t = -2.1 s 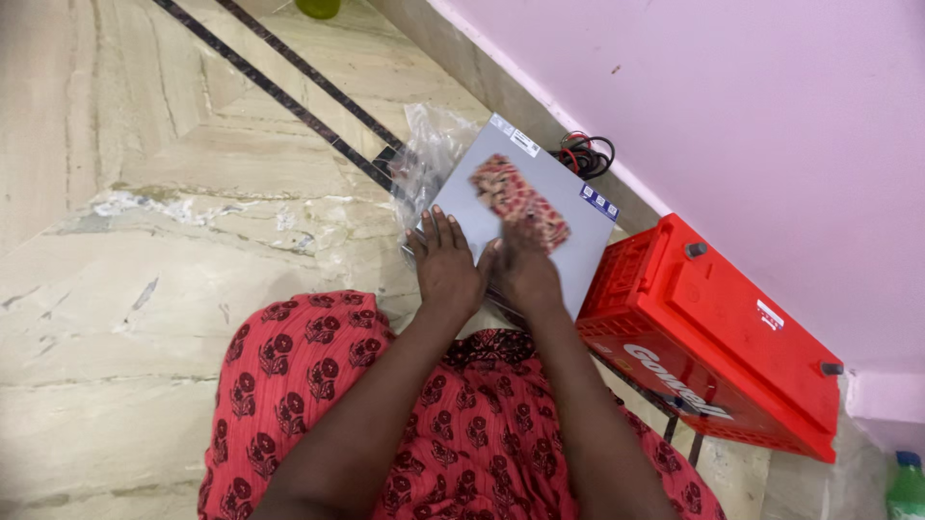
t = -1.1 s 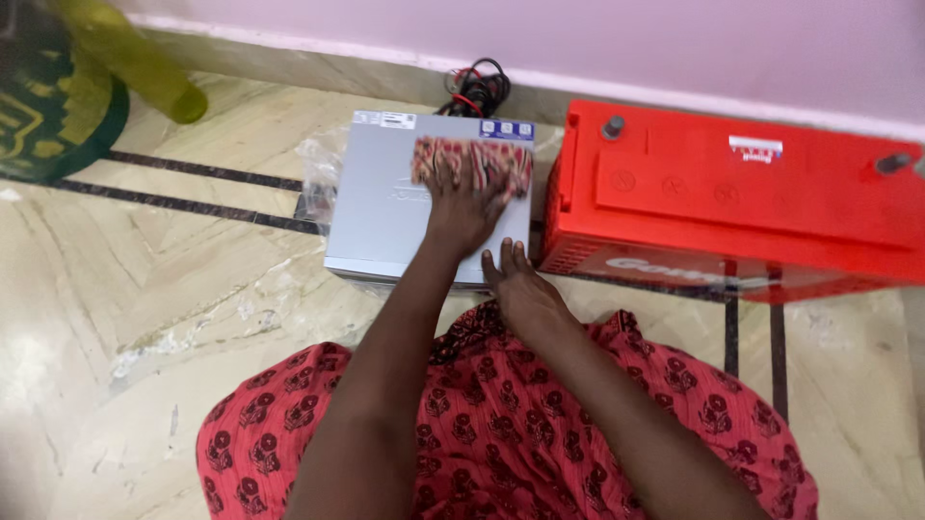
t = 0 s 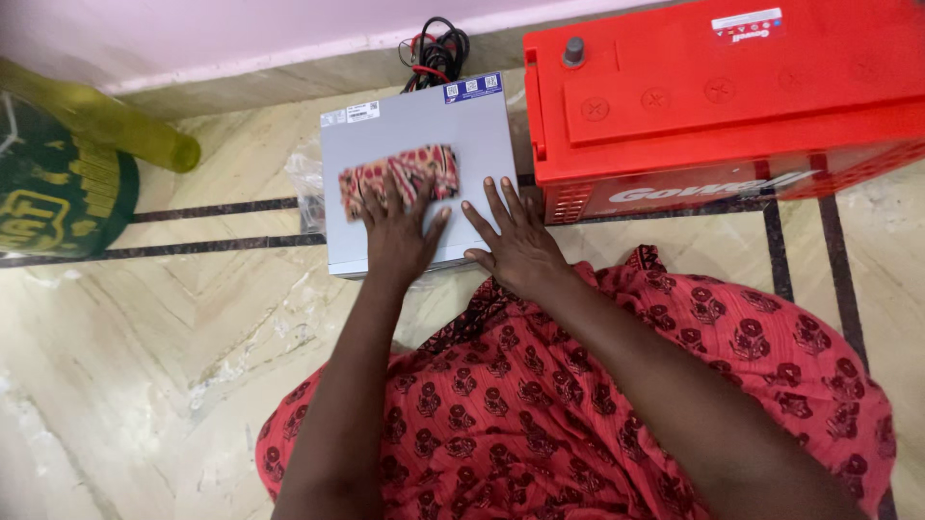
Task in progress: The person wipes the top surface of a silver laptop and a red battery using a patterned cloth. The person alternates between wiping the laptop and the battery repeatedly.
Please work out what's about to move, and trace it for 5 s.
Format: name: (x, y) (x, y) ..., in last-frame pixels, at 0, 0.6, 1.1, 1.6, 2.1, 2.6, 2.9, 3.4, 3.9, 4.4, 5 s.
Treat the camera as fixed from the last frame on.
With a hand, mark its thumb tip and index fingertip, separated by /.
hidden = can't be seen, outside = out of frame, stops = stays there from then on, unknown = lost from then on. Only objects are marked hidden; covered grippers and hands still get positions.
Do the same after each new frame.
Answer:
red and beige patterned cloth: (399, 181) (348, 153) (395, 240) (399, 133) (414, 182) (418, 192) (394, 137) (359, 167) (424, 229) (473, 150) (431, 216)
left hand: (449, 214)/(431, 174) (399, 176)/(375, 142) (447, 277)/(428, 233) (456, 154)/(433, 122) (469, 221)/(446, 179) (476, 232)/(451, 185) (449, 167)/(426, 130) (416, 195)/(387, 154) (445, 263)/(441, 241) (385, 246)/(366, 224) (382, 247)/(370, 224)
right hand: (467, 255)/(465, 205) (468, 254)/(467, 202) (468, 256)/(468, 204) (466, 258)/(464, 205) (466, 256)/(466, 204) (469, 261)/(470, 212) (468, 260)/(465, 211) (466, 256)/(465, 207) (439, 281)/(424, 231) (461, 211)/(481, 160) (422, 290)/(432, 230)

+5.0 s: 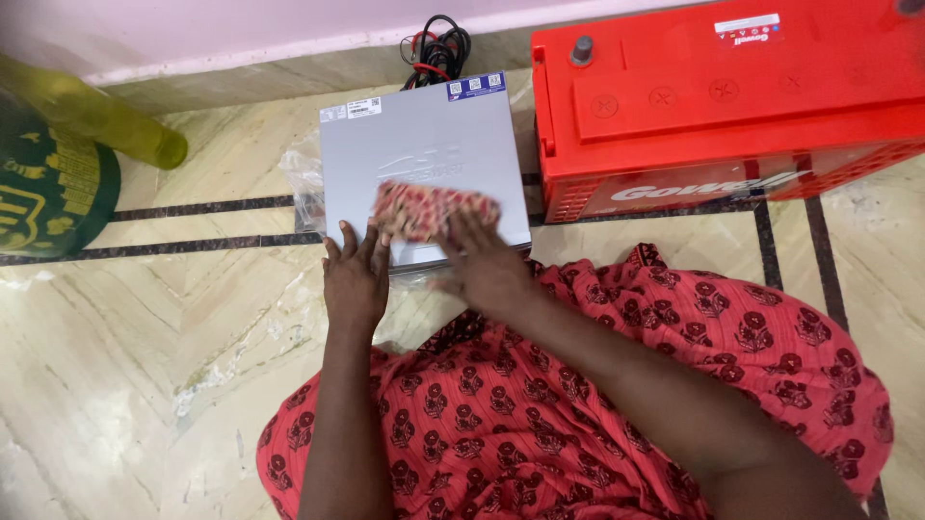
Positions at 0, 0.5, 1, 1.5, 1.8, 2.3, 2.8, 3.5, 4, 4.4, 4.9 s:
red and beige patterned cloth: (435, 212) (427, 218) (484, 150) (378, 205) (360, 203) (357, 198) (434, 213) (412, 234) (430, 202) (354, 207) (432, 213)
left hand: (386, 244)/(373, 222) (382, 240)/(374, 227) (382, 230)/(364, 205) (392, 235)/(379, 204) (383, 230)/(363, 201) (376, 226)/(355, 201) (421, 227)/(432, 228) (360, 226)/(348, 224) (400, 227)/(385, 198) (374, 233)/(355, 204) (450, 256)/(443, 220)
right hand: (428, 286)/(435, 226) (424, 304)/(431, 238) (452, 225)/(479, 171) (466, 230)/(476, 179) (470, 234)/(481, 187) (471, 233)/(490, 183) (470, 241)/(440, 216) (427, 289)/(420, 241) (436, 262)/(443, 208) (469, 232)/(474, 188) (478, 236)/(488, 184)

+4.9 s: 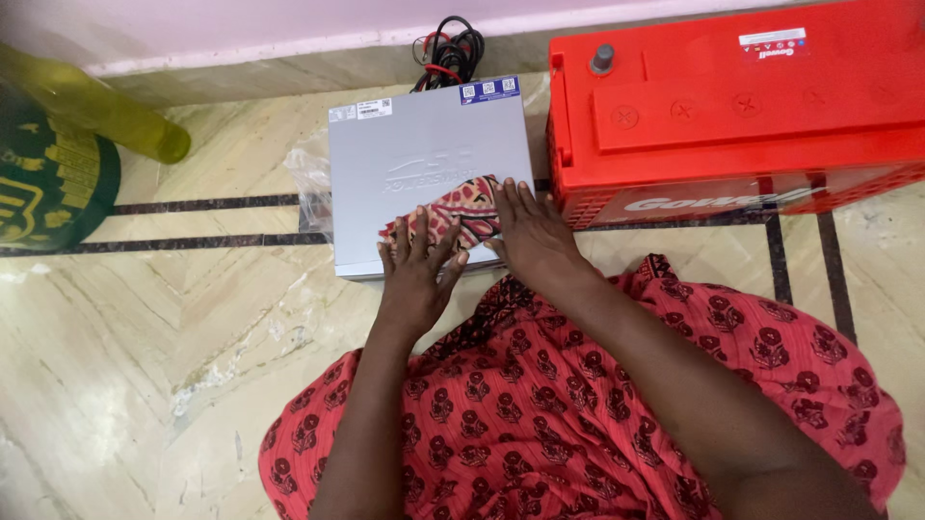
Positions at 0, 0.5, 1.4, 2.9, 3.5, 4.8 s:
red and beige patterned cloth: (444, 217) (396, 207) (457, 215) (456, 235) (469, 163) (450, 236)
left hand: (462, 262)/(455, 224) (427, 237)/(400, 201) (465, 255)/(458, 233) (378, 237)/(359, 226) (493, 218)/(490, 182) (489, 292)/(474, 255)
right hand: (490, 242)/(502, 188) (488, 241)/(501, 187) (501, 245)/(471, 221) (445, 291)/(469, 236) (517, 255)/(518, 206) (510, 272)/(513, 212)

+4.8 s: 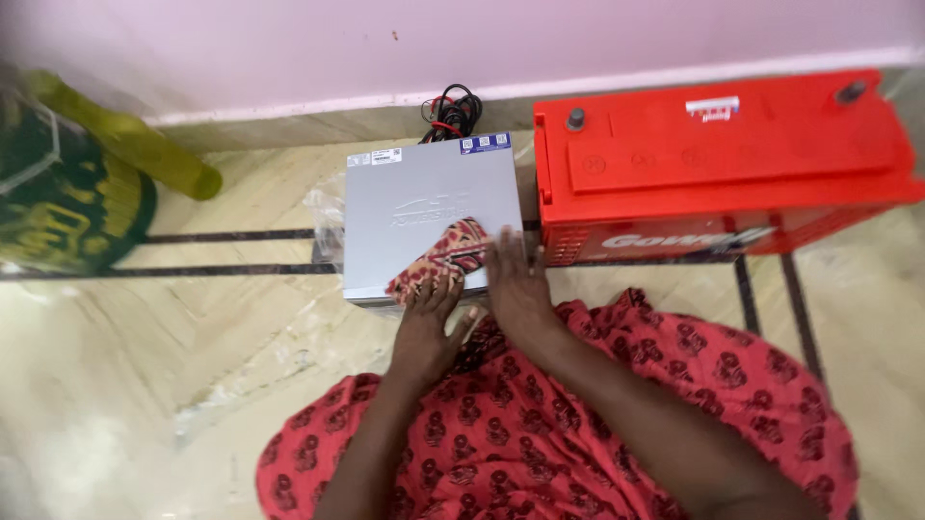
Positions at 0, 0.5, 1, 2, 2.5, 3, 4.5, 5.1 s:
red and beige patterned cloth: (439, 261) (438, 196) (361, 173) (537, 184) (823, 104) (567, 135) (516, 104) (537, 170)
left hand: (471, 312)/(459, 281) (362, 271)/(324, 242) (376, 277)/(329, 246) (412, 289)/(381, 247) (417, 278)/(388, 239) (416, 280)/(389, 241) (424, 278)/(400, 240) (431, 286)/(411, 245)
right hand: (491, 299)/(496, 245) (427, 235)/(440, 200) (361, 212)/(358, 187) (585, 197)/(554, 174) (810, 141)/(832, 103) (588, 177)/(592, 151) (517, 134)/(527, 129) (560, 212)/(553, 189)

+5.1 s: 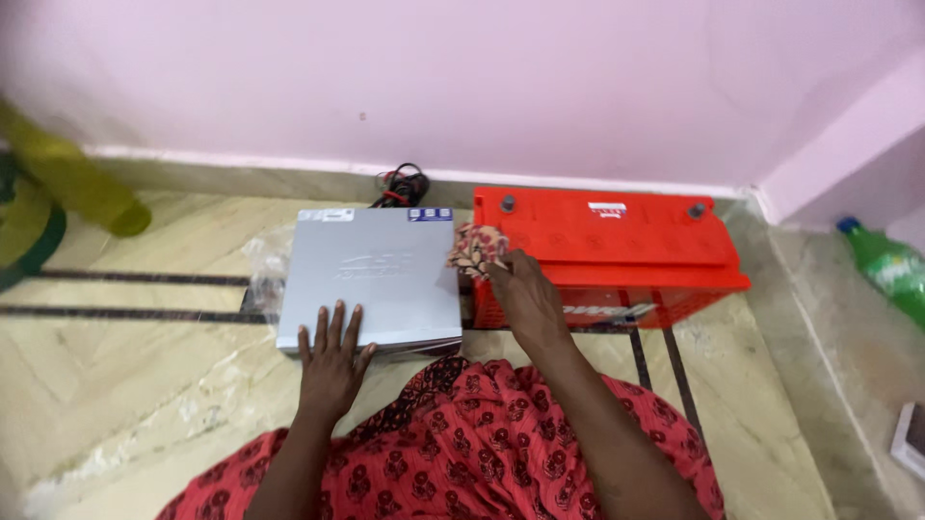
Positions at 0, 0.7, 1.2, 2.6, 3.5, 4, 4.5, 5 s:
red and beige patterned cloth: (478, 250) (698, 255) (556, 255) (634, 199) (595, 217) (594, 214) (715, 225) (562, 199)
left hand: (373, 347)/(357, 308) (373, 335)/(363, 298) (445, 328)/(404, 266) (555, 282)/(520, 205) (547, 275)/(512, 200) stops
right hand: (495, 285)/(490, 266) (712, 281)/(705, 269) (555, 257)/(537, 259) (651, 222)/(644, 210) (617, 237)/(621, 238) (596, 248)/(590, 224) (696, 253)/(703, 229) (579, 227)/(570, 224)

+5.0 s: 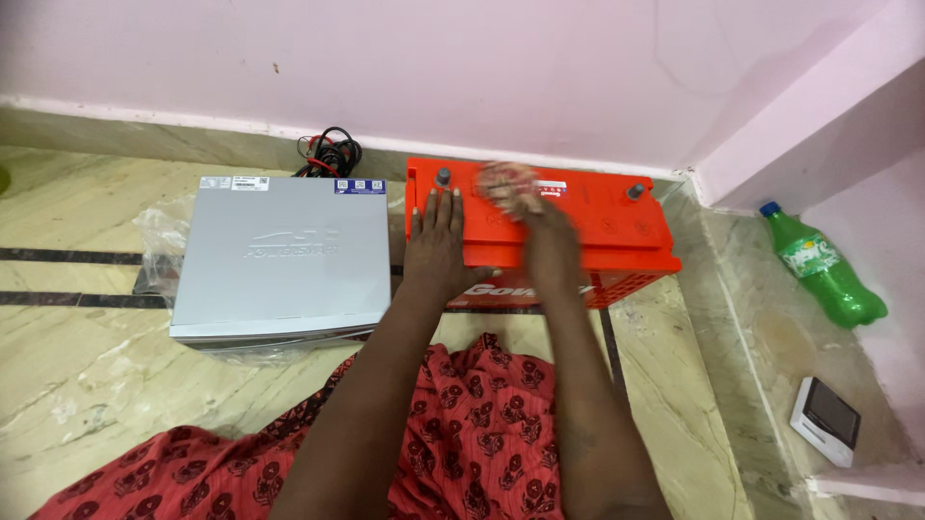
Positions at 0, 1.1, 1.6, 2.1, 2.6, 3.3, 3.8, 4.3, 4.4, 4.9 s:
red and beige patterned cloth: (509, 188) (606, 215) (628, 218) (491, 233) (626, 245) (483, 247) (648, 240) (497, 237) (480, 242) (532, 218)
left hand: (494, 275)/(454, 194) (495, 277)/(453, 199) (493, 280)/(453, 200) (483, 282)/(461, 202) (480, 289)/(462, 203) (486, 291)/(465, 205) (476, 292)/(464, 205) (475, 286)/(463, 206) stops
right hand: (526, 218)/(517, 215) (595, 232)/(601, 224) (627, 243)/(629, 238) (480, 281)/(484, 263) (647, 268)/(640, 267) (498, 280)/(497, 260) (654, 262)/(660, 256) (502, 263)/(506, 255) (487, 269)/(490, 258) (551, 240)/(568, 209)

